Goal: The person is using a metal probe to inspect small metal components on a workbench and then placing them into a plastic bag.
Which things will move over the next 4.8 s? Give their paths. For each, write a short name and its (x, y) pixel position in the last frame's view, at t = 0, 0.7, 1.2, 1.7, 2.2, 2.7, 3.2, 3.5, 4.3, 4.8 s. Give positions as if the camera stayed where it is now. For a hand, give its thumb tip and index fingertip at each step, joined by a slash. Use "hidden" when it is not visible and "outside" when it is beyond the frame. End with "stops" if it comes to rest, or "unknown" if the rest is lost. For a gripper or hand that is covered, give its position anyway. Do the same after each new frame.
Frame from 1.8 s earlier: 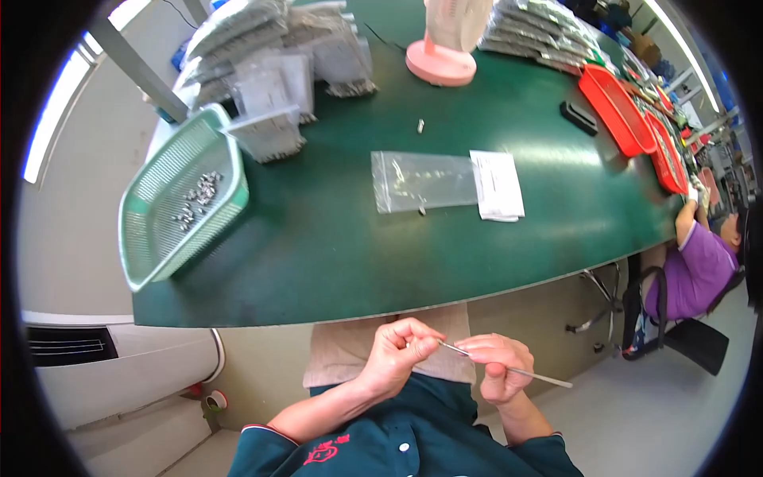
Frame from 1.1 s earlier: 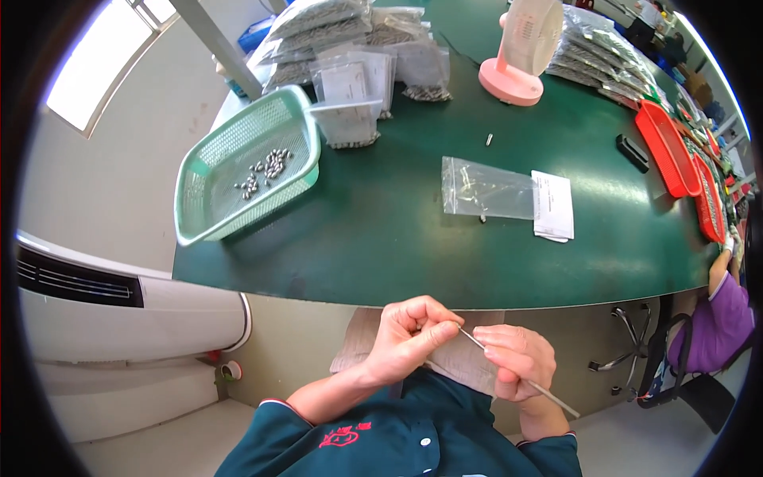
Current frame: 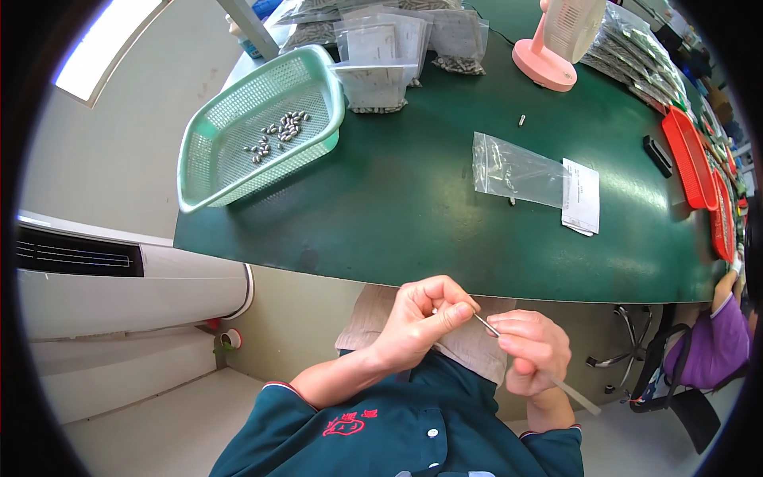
thin metal probe: (536, 366) (543, 341) (528, 336) (507, 261) (503, 285) (506, 281) (505, 279) (512, 278) (524, 377) (523, 378)
small metal component: (475, 312) (470, 306) (481, 281) (447, 258) (369, 206) (340, 213) (334, 232) (325, 239) (504, 360) (503, 363)
left hand: (462, 308)/(462, 311) (460, 297)/(465, 305) (470, 279)/(469, 286) (433, 259)/(436, 266) (362, 205)/(357, 203) (332, 218)/(327, 221) (324, 235)/(323, 233) (316, 245)/(315, 242) (499, 352)/(501, 363) (499, 357)/(500, 366)
right hand: (512, 371)/(504, 339) (521, 341)/(504, 321) (518, 344)/(506, 312) (509, 251)/(483, 258) (483, 270)/(475, 262) (485, 265)/(479, 258) (486, 264)/(478, 258) (496, 266)/(485, 258) (498, 369)/(505, 360) (500, 367)/(505, 363)

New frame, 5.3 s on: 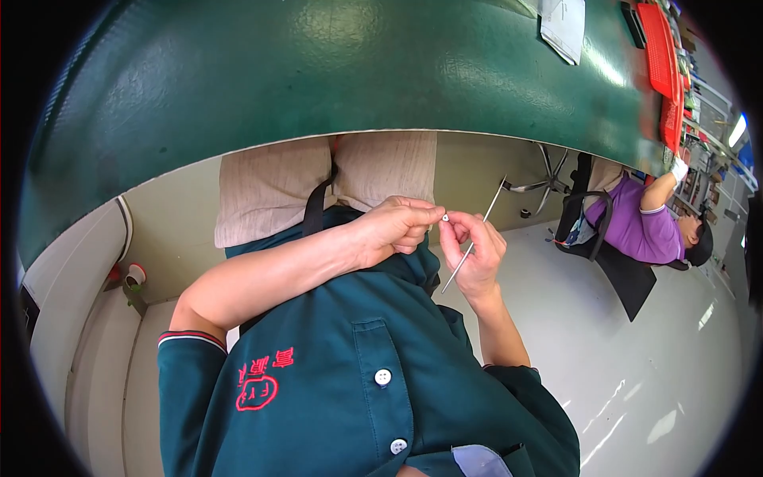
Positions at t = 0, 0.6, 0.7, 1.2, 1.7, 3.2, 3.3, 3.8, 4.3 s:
thin metal probe: (476, 236) (486, 238) (503, 231) (499, 215) (531, 218) (495, 243) (495, 242) (497, 237) (519, 246)
small metal component: hidden hidden hidden hidden hidden (477, 231) (474, 231) (472, 223) (447, 198)
left hand: (438, 210)/(439, 223) (445, 216)/(444, 223) (435, 234)/(425, 227) unknown
right hand: (442, 221)/(448, 220) (450, 226)/(453, 225) (459, 224)/(464, 224) (460, 195)/(465, 196) (474, 207)/(483, 212) (478, 230)/(470, 227) (477, 230)/(470, 228) (471, 226)/(469, 220) (508, 245)/(508, 206)

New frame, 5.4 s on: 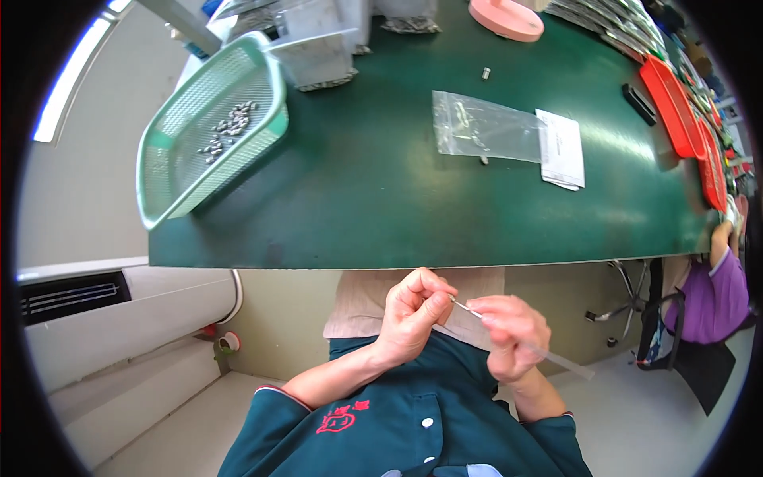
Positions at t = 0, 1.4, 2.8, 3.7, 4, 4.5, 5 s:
thin metal probe: (522, 341) (492, 303) (495, 236) (489, 240) (485, 235) (491, 248) (486, 312)
small metal component: (451, 298) (402, 266) (331, 177) (291, 211) (296, 217) (337, 281) (428, 296)
left hand: (442, 296)/(446, 297) (387, 261)/(396, 264) (322, 180)/(316, 189) (293, 214)/(287, 221) (282, 217)/(278, 224) (320, 274)/(325, 277) (421, 289)/(429, 302)
right hand: (487, 331)/(485, 320) (432, 303)/(442, 284) (464, 218)/(457, 212) (452, 224)/(448, 218) (449, 222)/(445, 216) (467, 243)/(459, 232) (441, 303)/(444, 298)

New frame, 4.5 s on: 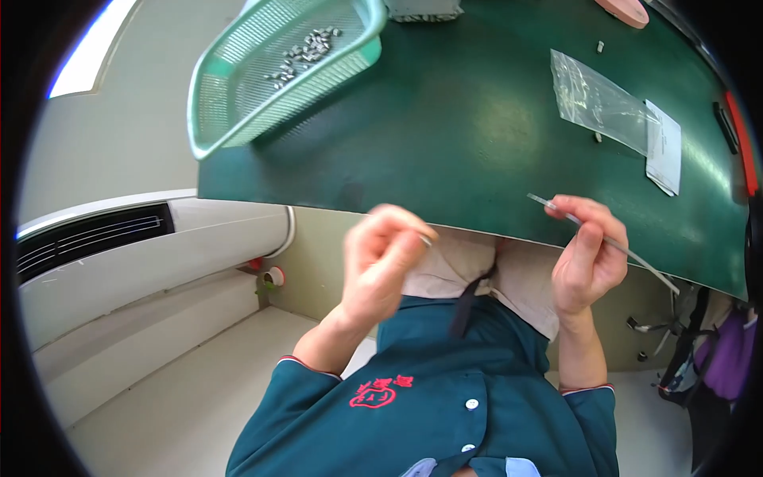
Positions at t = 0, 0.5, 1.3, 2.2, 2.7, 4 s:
thin metal probe: (607, 240) (577, 306) (583, 322) (590, 312) (600, 336) (599, 355)
small metal component: (427, 240) (510, 269) (541, 287) (531, 290) (538, 293) (538, 282)
left hand: (407, 228)/(413, 232) (503, 259)/(510, 276) (536, 279)/(542, 292) (527, 277)/(525, 289) (533, 277)/(529, 292) (531, 263)/(531, 277)
right hand: (584, 227)/(576, 212) (533, 284)/(536, 278) (548, 296)/(553, 294) (549, 295)/(549, 288) (557, 312)/(562, 305) (564, 322)/(567, 310)

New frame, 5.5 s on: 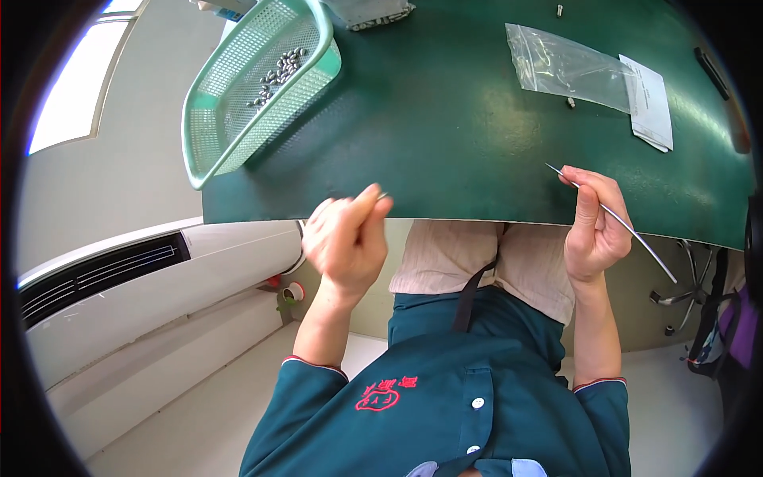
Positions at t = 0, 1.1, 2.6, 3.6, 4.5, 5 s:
thin metal probe: (614, 216) hidden (606, 309) (549, 182) (607, 310) (601, 324)
small metal component: (384, 194) (540, 285) (584, 292) (258, 75) hidden hidden
left hand: (393, 192)/(386, 194) (533, 272)/(539, 293) (574, 284)/(573, 302) (568, 277)/(570, 281) (568, 282)/(574, 282) (570, 295)/(572, 295)
right hand: (575, 182)/(574, 177) (605, 342)/(604, 318) (585, 294)/(587, 286) (485, 144)/(465, 131) (578, 295)/(583, 289) (574, 305)/(579, 298)

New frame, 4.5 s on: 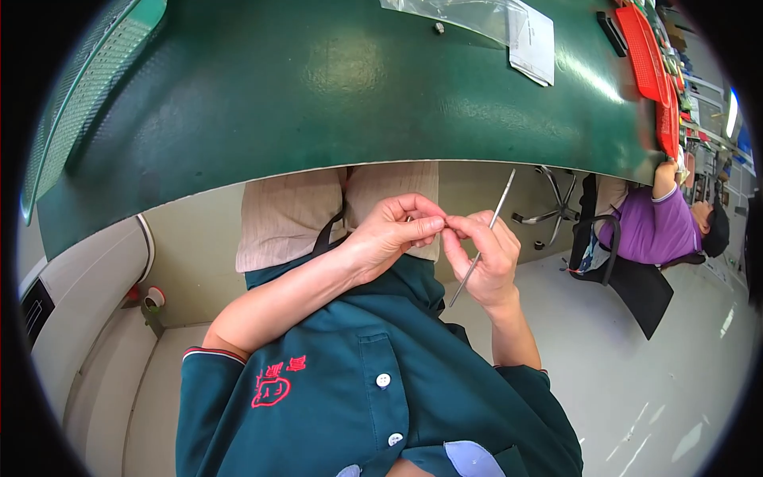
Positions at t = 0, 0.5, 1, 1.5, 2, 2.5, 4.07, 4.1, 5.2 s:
thin metal probe: (485, 240) (481, 255) (477, 255) (476, 252) (496, 233) (501, 263) (509, 309) (505, 312) (520, 266)
small metal component: (445, 222) (447, 234) (446, 237) (446, 233) (442, 222) (433, 215) (447, 227) (445, 226) (410, 209)
left hand: (433, 217)/(439, 216) (437, 230)/(439, 229) (438, 232)/(438, 233) (439, 229)/(438, 228) (436, 218)/(442, 215) (425, 211)/(435, 208) (442, 217)/(431, 223) (439, 215)/(427, 221) (395, 193)/(387, 205)
right hand: (446, 229)/(452, 222) (443, 240)/(448, 232) (444, 242)/(448, 236) (443, 238)/(448, 232) (478, 242)/(484, 206) (480, 251)/(466, 233) (472, 280)/(485, 268) (470, 280)/(483, 269) (470, 267)/(481, 259)

